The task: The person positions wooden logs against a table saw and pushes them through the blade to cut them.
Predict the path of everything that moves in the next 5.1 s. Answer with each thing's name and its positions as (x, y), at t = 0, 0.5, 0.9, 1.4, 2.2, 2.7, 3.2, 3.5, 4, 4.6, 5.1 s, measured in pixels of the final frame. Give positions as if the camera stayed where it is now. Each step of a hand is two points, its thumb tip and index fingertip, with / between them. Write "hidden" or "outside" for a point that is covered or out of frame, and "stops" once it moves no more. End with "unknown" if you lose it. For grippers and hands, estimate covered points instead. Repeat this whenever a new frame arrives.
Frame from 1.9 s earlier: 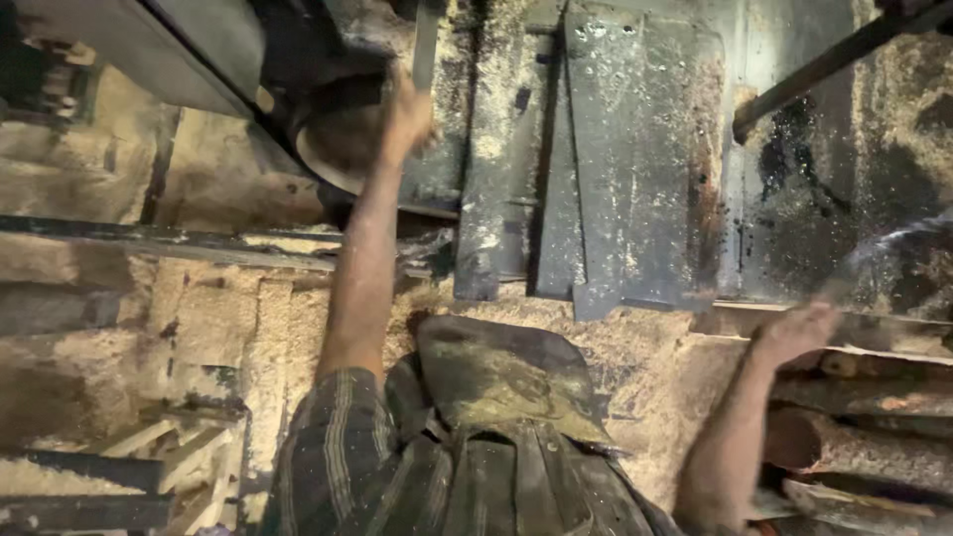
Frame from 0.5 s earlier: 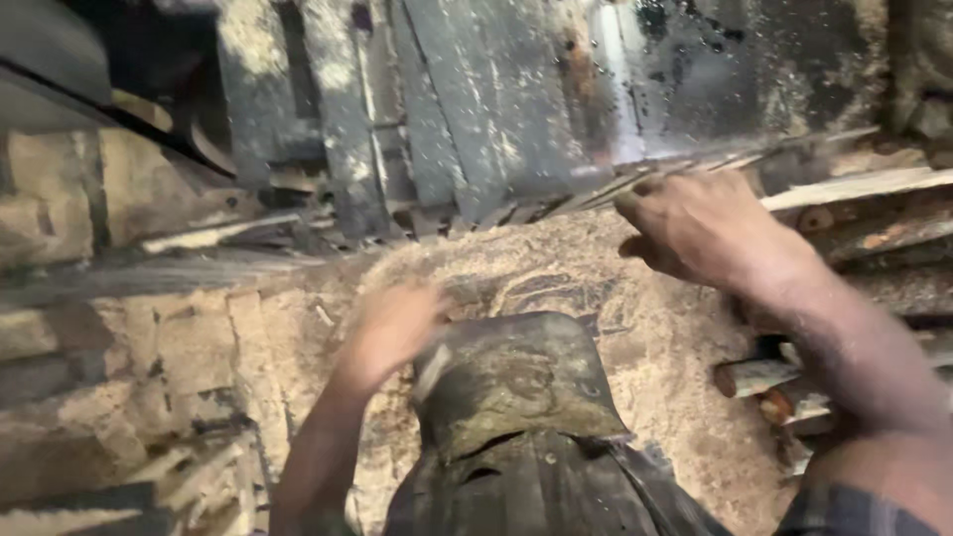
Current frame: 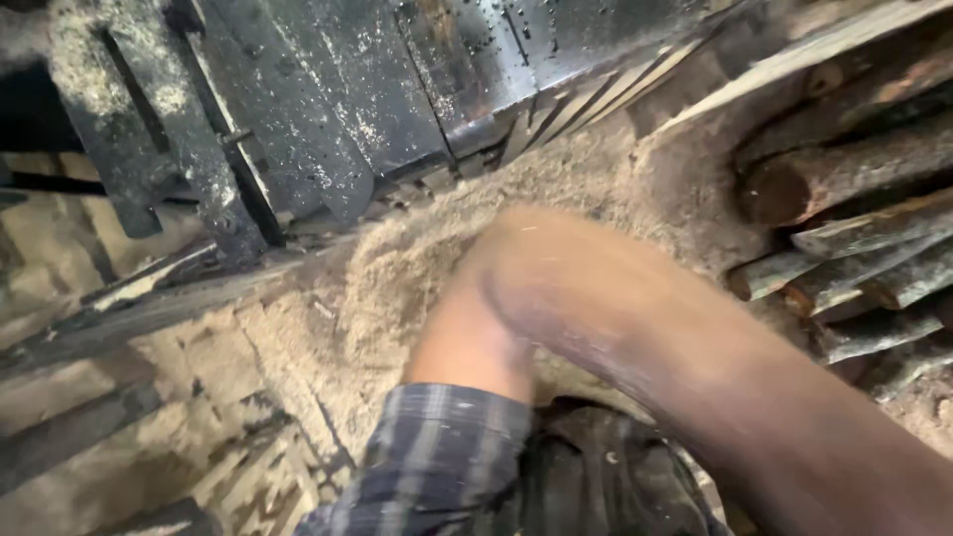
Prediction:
long slender mossy log: hidden hidden outside outside outside (594, 70) (639, 228) (631, 255) (610, 242) (573, 232) (562, 217)
left hand: (797, 364)/(862, 348) (930, 310)/outside outside outside (695, 145)/(611, 79) (630, 181)/(623, 169) (698, 352)/(690, 338) (727, 419)/(718, 392) (703, 391)/(703, 372) (670, 395)/(668, 378) (649, 369)/(646, 349)
right hand: (664, 295)/(678, 262) (765, 242)/(788, 209) (921, 143)/outside outside (673, 112)/(623, 119) (641, 242)/(668, 167) (691, 403)/(707, 314) (729, 470)/(726, 374) (701, 435)/(705, 344) (677, 442)/(678, 351) (654, 414)/(661, 326)

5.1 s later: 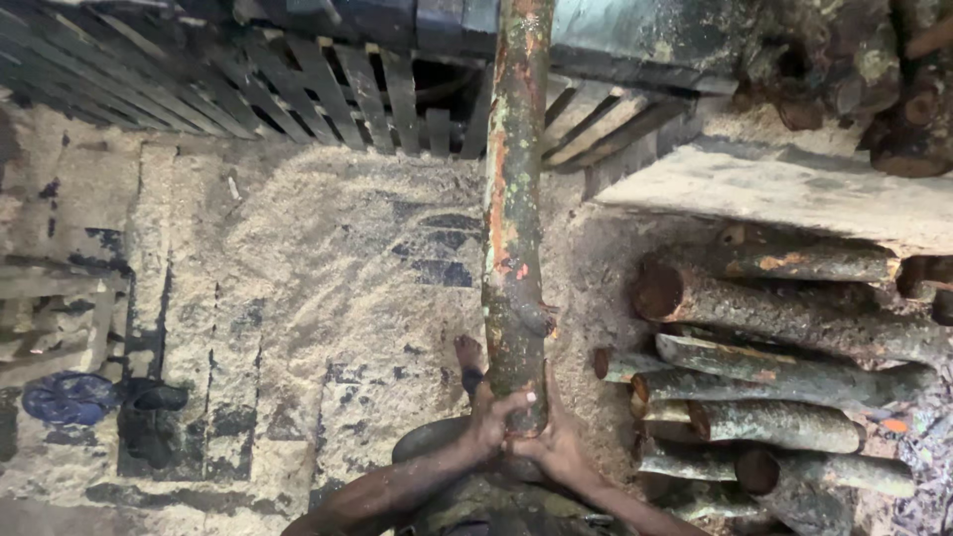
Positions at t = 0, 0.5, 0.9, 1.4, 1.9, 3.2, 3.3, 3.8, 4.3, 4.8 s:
long slender mossy log: (517, 223) (514, 183) (515, 143) (520, 55) outside outside outside (587, 194) (532, 341) (533, 358)
left hand: (527, 394)/(532, 379) (519, 341)/(527, 336) (523, 291)/(530, 287) (521, 223)/(528, 218) (534, 128)/(541, 132) (645, 48)/(644, 68) (618, 121)/(632, 143) (563, 341)/(571, 342) (521, 514)/(529, 507) (522, 531)/(530, 512)
right hand: (510, 445)/(555, 368) (503, 388)/(545, 314) (506, 338)/(547, 267) (505, 275)/(540, 206) (517, 182)/(557, 108) (643, 45)/outside (635, 133)/(656, 73) (553, 312)/(591, 254) (505, 482)/(547, 417) (506, 519)/(553, 444)

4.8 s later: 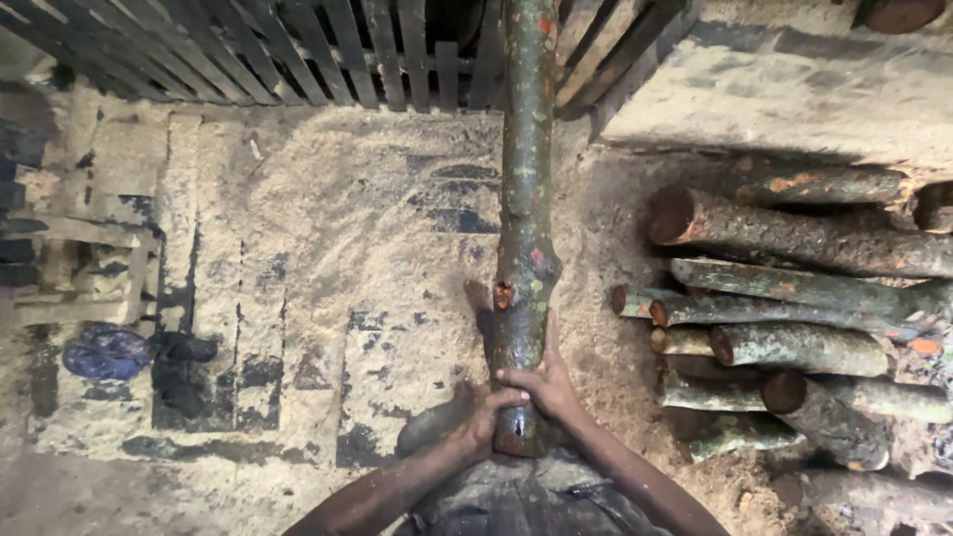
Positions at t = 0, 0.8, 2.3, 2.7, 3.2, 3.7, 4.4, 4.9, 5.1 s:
long slender mossy log: (526, 223) (512, 170) outside outside outside outside outside stops
left hand: (522, 398)/(532, 387) (509, 364)/(525, 349) (488, 199)/(503, 198) (500, 145)/(513, 149) (503, 26)/(502, 22) outside (355, 87)/(348, 70) (382, 156)/(383, 147) outside/(319, 13)
right hand: (502, 375)/(550, 307) (496, 339)/(548, 279) (473, 173)/(493, 139) (487, 116)/(540, 65) (492, 10)/outside outside (416, 8)/(414, 20) (432, 5)/outside outside

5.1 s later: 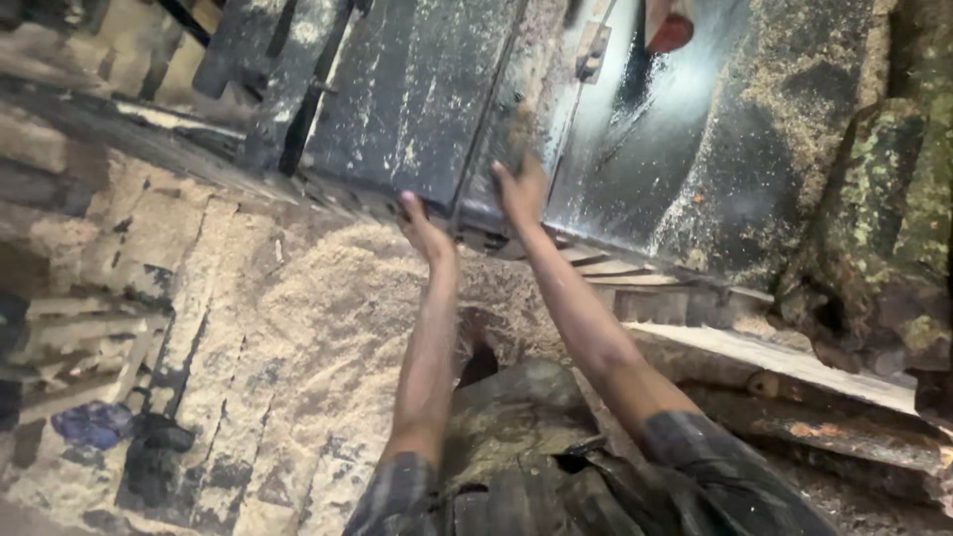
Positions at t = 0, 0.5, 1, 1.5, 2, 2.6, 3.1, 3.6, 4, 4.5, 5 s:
long slender mossy log: (669, 24) (646, 241) (580, 502) (538, 483) (513, 352) (508, 277) (534, 179) (568, 78) (585, 35) outside hidden
left hand: (409, 198)/(403, 206) (516, 334)/(496, 300) outside outside/(472, 527) outside/(464, 475) (461, 490)/(466, 423) (490, 402)/(490, 336) (331, 105)/(329, 68) (316, 107)/(327, 93) (322, 109)/(326, 100) (345, 102)/(324, 67)
right hand: (496, 165)/(515, 139) (581, 204)/(659, 168) (507, 507)/(576, 444) (464, 470)/(546, 425) (465, 434)/(538, 388) (461, 376)/(537, 326) (523, 397)/(543, 307) (556, 252)/(573, 187) (571, 153)/(579, 140) (677, 232)/(690, 213) (865, 275)/(946, 228)

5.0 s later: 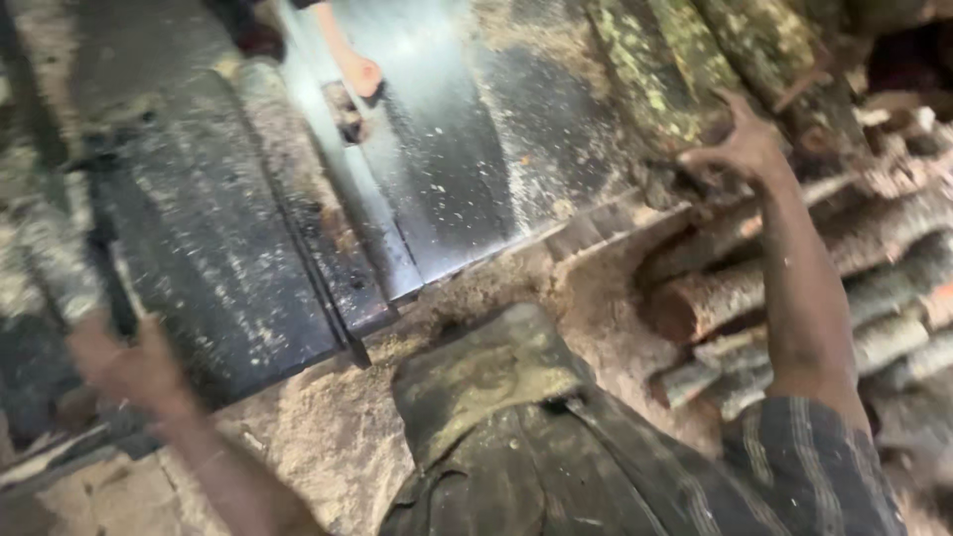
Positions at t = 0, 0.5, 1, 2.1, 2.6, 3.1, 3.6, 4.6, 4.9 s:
short thick knobby log: (655, 89) (650, 105) (604, 144) (516, 157) (525, 187) (458, 251) (430, 263) (400, 203) (399, 199)
left hand: (153, 326)/(105, 315) (559, 286)/(553, 248) (571, 259)/(539, 205) (496, 187)/(475, 132) (560, 305)/(508, 262) (489, 363)/(474, 331) (488, 379)/(461, 341) (466, 330)/(457, 300) (467, 333)/(446, 295)
right hand: (692, 166)/(723, 91) (655, 198)/(676, 108) (573, 196)/(619, 151) (586, 243)/(579, 219) (560, 282)/(550, 265) (494, 339)/(490, 299) (468, 331)/(452, 336) (429, 311)/(451, 239) (434, 316)/(452, 242)

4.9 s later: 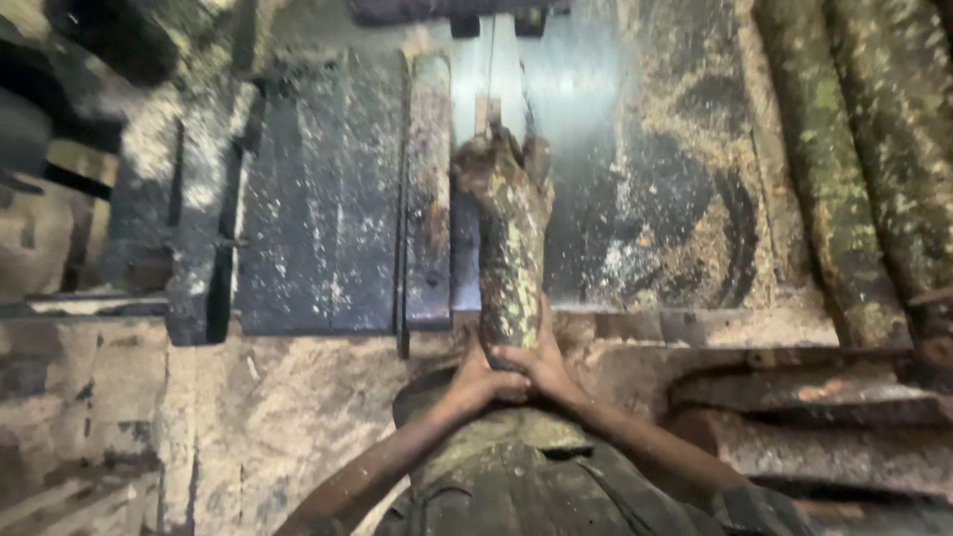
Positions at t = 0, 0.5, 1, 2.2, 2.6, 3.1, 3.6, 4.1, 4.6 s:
short thick knobby log: (508, 238) (507, 237) (510, 230) (499, 170) (503, 196) (498, 183) (496, 160) (498, 146) (507, 127)
left hand: (521, 380)/(512, 337) (513, 357)/(518, 327) (511, 350)/(514, 314) (514, 279)/(512, 251) (514, 297)/(513, 269) (511, 295)/(507, 262) (511, 264)/(488, 220) (501, 262)/(482, 235) (495, 225)/(485, 209)
right hand: (499, 352)/(536, 292) (495, 332)/(532, 268) (497, 325)/(526, 265) (496, 255)/(521, 198) (498, 279)/(521, 221) (492, 271)/(515, 212) (489, 242)/(520, 183) (499, 227)/(536, 194) (515, 181)/(534, 160)

